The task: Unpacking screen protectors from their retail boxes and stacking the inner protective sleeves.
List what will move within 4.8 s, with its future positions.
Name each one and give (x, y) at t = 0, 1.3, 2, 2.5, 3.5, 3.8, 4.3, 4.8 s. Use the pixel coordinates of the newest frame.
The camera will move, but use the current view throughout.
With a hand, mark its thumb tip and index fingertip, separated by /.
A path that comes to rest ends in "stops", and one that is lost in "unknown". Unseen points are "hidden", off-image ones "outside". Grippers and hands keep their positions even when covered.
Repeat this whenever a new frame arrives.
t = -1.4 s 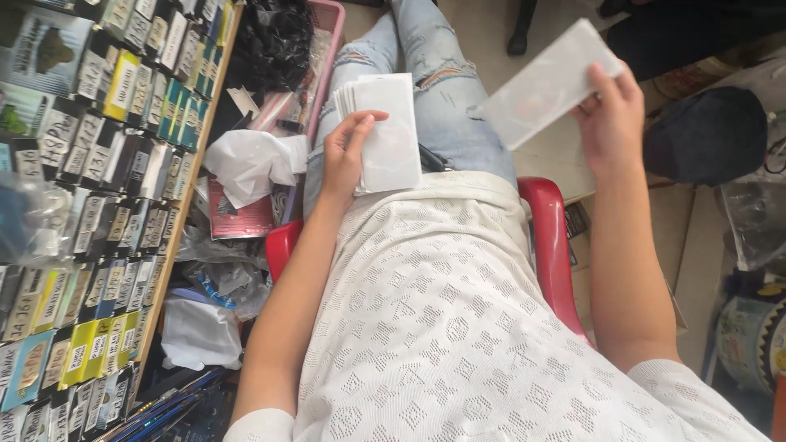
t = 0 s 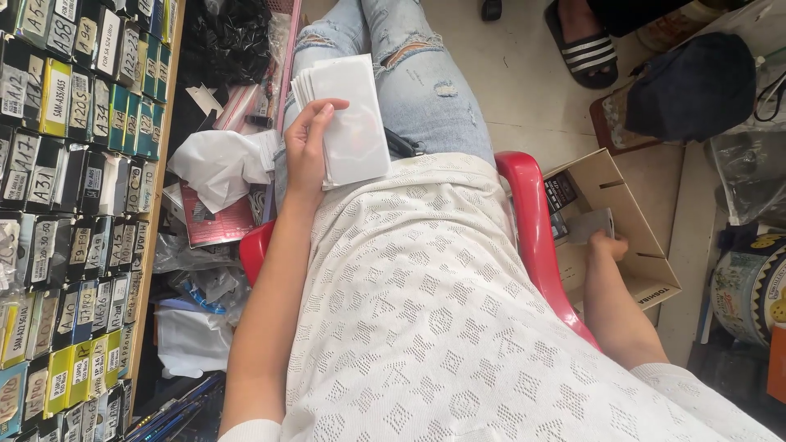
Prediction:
stack of white sleeves: (344, 120) (337, 124) (323, 132) (320, 120) (324, 115) stops
white protective sleeve: hidden (346, 123) (363, 106) (364, 114) (371, 115) (367, 127) (375, 126) (372, 122)
black HD Glass screen protector: hidden hidden hidden hidden hidden hidden (386, 60) (399, 35)
left hand: (330, 106)/(348, 105) (332, 121)/(335, 102) (342, 117)/(327, 89) (360, 131)/(348, 112) (357, 125)/(354, 111) (363, 130)/(358, 119) (359, 134)/(357, 128) (353, 128)/(354, 126)
right hand: (604, 234)/(619, 241) (420, 33)/(418, 24) (382, 55)/(380, 43) (377, 46)/(380, 62) (382, 51)/(376, 61) (375, 62)/(372, 67) (398, 22)/(398, 36) (417, 10)/(413, 19)

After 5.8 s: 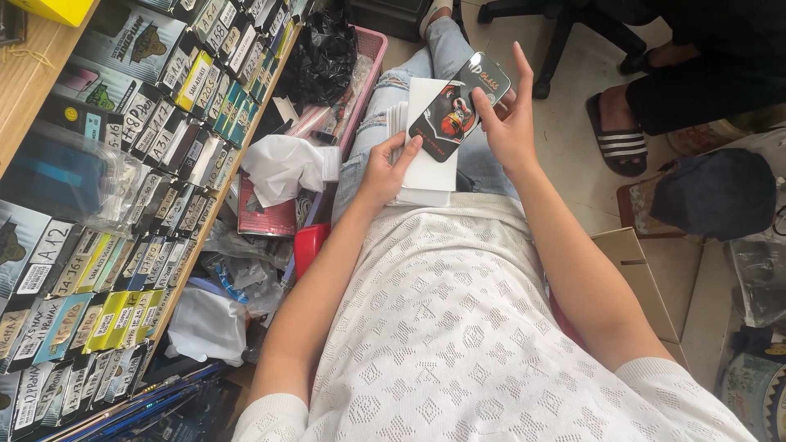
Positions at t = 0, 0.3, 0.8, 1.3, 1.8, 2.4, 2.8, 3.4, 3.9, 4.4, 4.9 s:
white protective sleeve: (431, 138) (422, 133) (418, 127) (422, 130) (431, 138) (424, 131) (427, 136) (413, 125) (420, 130) (423, 131) (429, 137)
black HD Glass screen protector: (459, 107) (447, 99) (443, 91) (447, 96) (457, 103) (449, 96) (453, 100) (434, 86) (444, 93) (448, 97) (454, 104)
left hand: (419, 140)/(425, 150) (412, 133)/(423, 134) (413, 130)/(424, 133) (415, 132)/(427, 135) (418, 139)/(419, 153) (413, 137)/(417, 145) (417, 139)/(425, 139) (403, 131)/(415, 133) (409, 135)/(418, 141) (412, 136)/(419, 142) (416, 139)/(416, 155)
right hand: (475, 91)/(503, 51) (447, 118)/(438, 84) (461, 109)/(444, 82) (439, 132)/(419, 111) (470, 96)/(464, 60) (432, 139)/(411, 113) (458, 109)/(456, 67) (429, 150)/(410, 129) (469, 100)/(462, 68) (437, 143)/(416, 114) (467, 96)/(474, 55)

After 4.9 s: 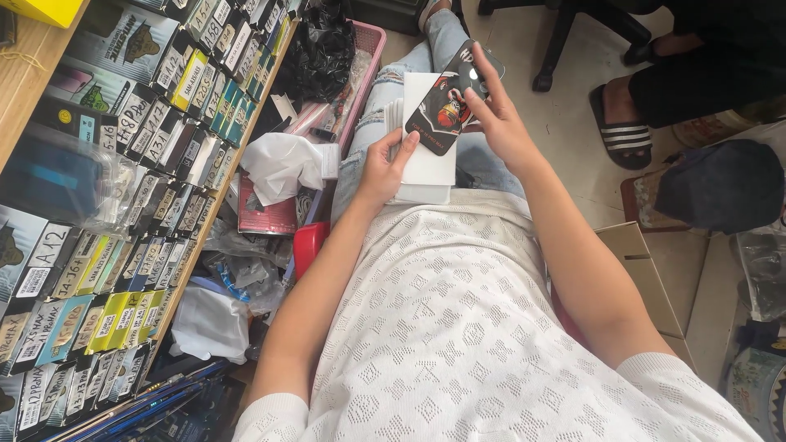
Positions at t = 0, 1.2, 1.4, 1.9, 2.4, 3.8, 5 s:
white protective sleeve: (429, 133) (421, 126) (423, 127) (426, 131) (411, 121) (430, 134) (415, 123)
black HD Glass screen protector: (453, 98) (444, 90) (446, 91) (450, 97) (431, 80) (454, 99) (436, 86)
left hand: (416, 135)/(416, 151) (413, 130)/(423, 137) (415, 130)/(425, 140) (413, 133)/(416, 145) (400, 127)/(408, 133) (416, 136)/(419, 150) (408, 127)/(418, 138)
right hand: (467, 90)/(474, 47) (432, 139)/(411, 116) (443, 126)/(420, 111) (467, 95)/(469, 53) (440, 139)/(417, 138) (456, 100)/(460, 55) (436, 139)/(419, 127)

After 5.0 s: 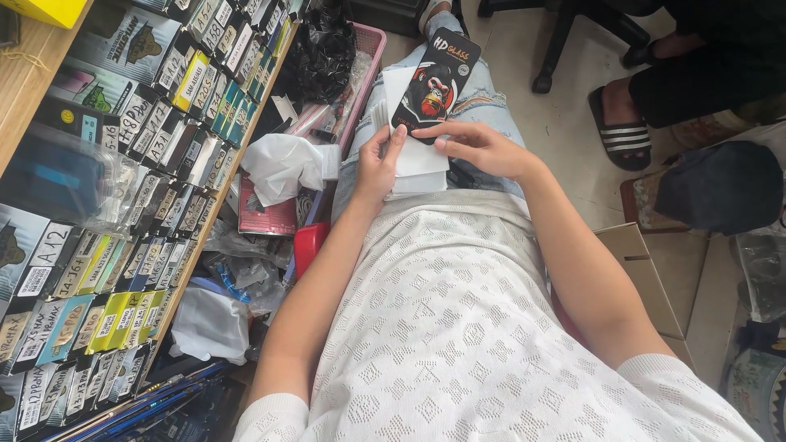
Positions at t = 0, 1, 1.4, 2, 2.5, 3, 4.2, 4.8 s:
stack of white sleeves: (398, 150) (401, 152) (398, 150) (408, 135) (408, 131) (407, 131) (405, 129) (418, 128)
white protective sleeve: (415, 123) (425, 140) (413, 160) (433, 169) (438, 173) (436, 172) (429, 169) (436, 165)
black HD Glass screen protector: (436, 86) (450, 103) (437, 132) (490, 42) (478, 52) (474, 55) (443, 102) (450, 105)
left hand: (408, 127)/(418, 138) (419, 131)/(430, 136) (393, 132)/(405, 146) (426, 132)/(433, 139) (426, 130)/(436, 141) (427, 132)/(439, 139) (421, 130)/(429, 144) (412, 119)/(427, 134)
right hand: (436, 138)/(419, 127) (456, 106)/(453, 100) (448, 122)/(443, 114) (496, 58)/(496, 54) (485, 64)/(483, 56) (482, 65)/(482, 54) (453, 108)/(456, 67) (458, 113)/(458, 95)

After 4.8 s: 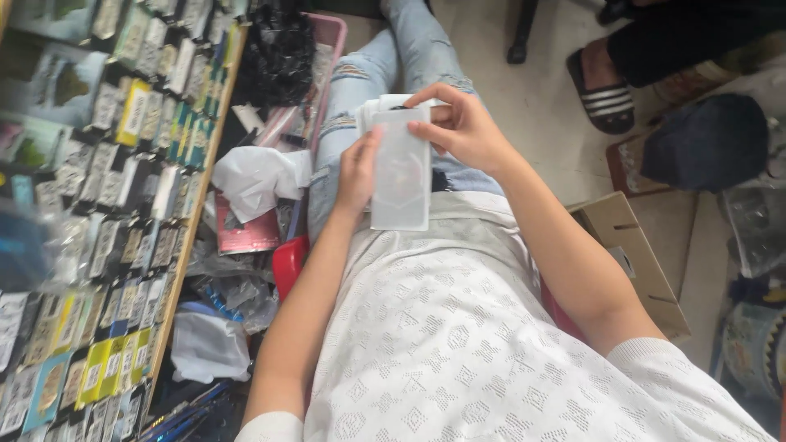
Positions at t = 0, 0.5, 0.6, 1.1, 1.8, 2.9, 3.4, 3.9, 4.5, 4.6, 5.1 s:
stack of white sleeves: (373, 138) (394, 150) (394, 147) (394, 148) (408, 148) (417, 76) (367, 104) (387, 111) (394, 119) (386, 121) (371, 141)
white protective sleeve: (400, 169) (610, 139) (623, 180) (603, 264) (610, 266) (612, 257) stops
white protective sleeve: hidden (401, 149) (402, 147) (400, 147) (414, 148) (426, 76) (375, 101) (393, 111) (401, 116) (393, 119) (397, 140)
left hand: (365, 130)/(384, 141) (363, 129)/(393, 140) (364, 129)/(393, 139) (367, 130)/(393, 139) (383, 132)/(406, 144) (411, 74)/(424, 82) (358, 103)/(378, 104) (372, 113)/(391, 111) (377, 118)/(391, 110) (372, 120)/(383, 112) (375, 131)/(363, 100)
right hand: (411, 120)/(408, 101) (660, 133)/(666, 114) (665, 172)/(667, 159) (625, 273)/(632, 263) (610, 280)/(640, 283) (544, 195)/(538, 183) (523, 176)/(523, 174) (544, 194)/(537, 186) (499, 129)/(497, 135) (473, 86)/(469, 93) (409, 84)/(413, 83)

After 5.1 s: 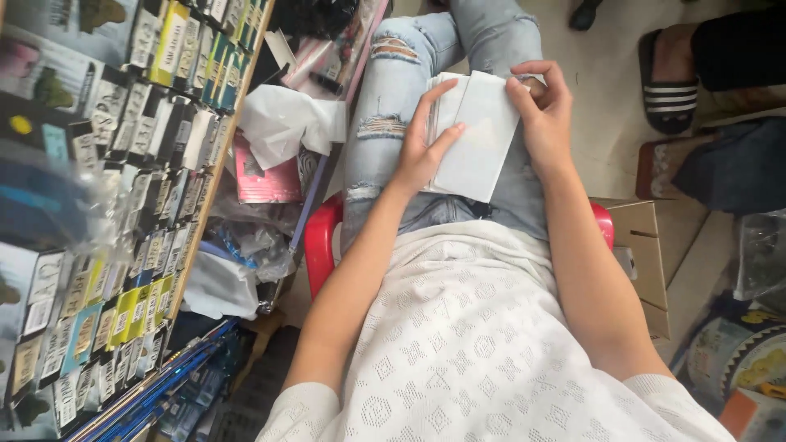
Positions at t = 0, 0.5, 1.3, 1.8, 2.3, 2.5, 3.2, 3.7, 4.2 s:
stack of white sleeves: (452, 133) (455, 138) (452, 131) (457, 134) (450, 132) (442, 130) (447, 150) (448, 150) (441, 148)
white protective sleeve: (479, 138) (479, 140) (473, 146) (480, 155) (475, 147) (465, 137) (462, 144) (458, 138) (455, 139)
black and gold screen protector: hidden hidden hidden (519, 95) (568, 55) (555, 57) (497, 91) (477, 71) (484, 80)
left hand: (460, 125)/(454, 86) (475, 134)/(478, 113) (483, 143)/(484, 133) (480, 147)/(486, 132) (469, 137)/(474, 131) (459, 129)/(469, 130) (454, 126)/(465, 131) (446, 117)/(454, 133) (447, 118)/(459, 118)
right hand: (509, 81)/(513, 79) (517, 74)/(509, 92) (500, 89)/(497, 105) (537, 68)/(529, 88) (606, 50)/(580, 51) (582, 54)/(561, 57) (508, 95)/(519, 45) (489, 109)/(470, 93) (491, 104)/(492, 60)

